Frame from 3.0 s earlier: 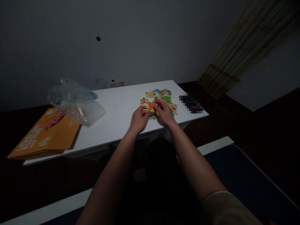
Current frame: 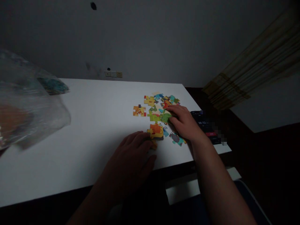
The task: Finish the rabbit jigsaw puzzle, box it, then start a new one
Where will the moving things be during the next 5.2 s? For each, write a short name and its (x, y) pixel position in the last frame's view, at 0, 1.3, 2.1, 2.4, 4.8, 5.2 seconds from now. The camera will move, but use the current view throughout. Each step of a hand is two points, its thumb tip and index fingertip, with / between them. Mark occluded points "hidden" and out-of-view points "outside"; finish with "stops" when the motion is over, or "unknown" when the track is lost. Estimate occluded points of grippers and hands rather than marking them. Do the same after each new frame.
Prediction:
yellow-orange puzzle piece with red corner: (139, 111) hidden (95, 148) (95, 150) (108, 141) (108, 141)
red and yellow striped puzzle piece: (166, 104) (166, 104) (167, 102) (118, 133) (129, 129) (129, 129)
yellow puzzle piece with purple stripe: hidden hidden hidden hidden (161, 97) (109, 129)
left hand: (149, 154)/(154, 148) (141, 124)/(143, 116) (91, 165)/(96, 151) (90, 163)/(97, 154) (94, 164)/(84, 138) (102, 150)/(95, 126)
right hand: (169, 118)/(164, 110) (176, 112)/(174, 116) (165, 108)/(163, 105) (115, 131)/(113, 121) (157, 99)/(155, 94) (111, 136)/(102, 122)

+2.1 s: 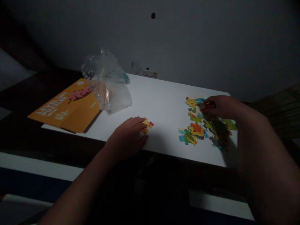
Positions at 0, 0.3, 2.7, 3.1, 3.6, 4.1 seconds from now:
yellow-orange puzzle piece with red corner: (147, 126) (148, 126) (156, 124) stops
red and yellow striped puzzle piece: (209, 106) (171, 118) (192, 119) stops
yellow puzzle piece with purple stripe: hidden hidden (206, 100) (161, 114) (158, 113) (155, 115)
left hand: (145, 136)/(148, 127) (146, 133)/(150, 130) (146, 136)/(145, 116) (152, 128)/(151, 109) (152, 117)/(152, 108) (152, 119)/(152, 113)
right hand: (205, 111)/(205, 108) (170, 116)/(166, 109) (200, 101)/(199, 95) (163, 120)/(156, 108) (159, 118)/(157, 110) (159, 111)/(155, 110)

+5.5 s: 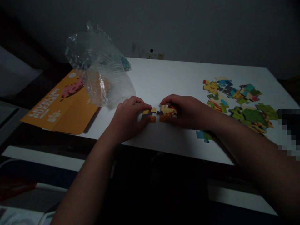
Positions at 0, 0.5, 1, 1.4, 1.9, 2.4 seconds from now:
yellow puzzle piece with purple stripe: (149, 114) (150, 117) (154, 116) stops
left hand: (148, 117)/(152, 108) (149, 119)/(153, 112) (144, 112)/(149, 105) (150, 116)/(154, 110) (151, 121)/(156, 115) (151, 121)/(155, 116)
right hand: (166, 119)/(161, 110) (162, 115)/(155, 111) (162, 108)/(159, 110) (204, 65)/(193, 79) (249, 75)/(246, 77) (224, 92)/(231, 90)

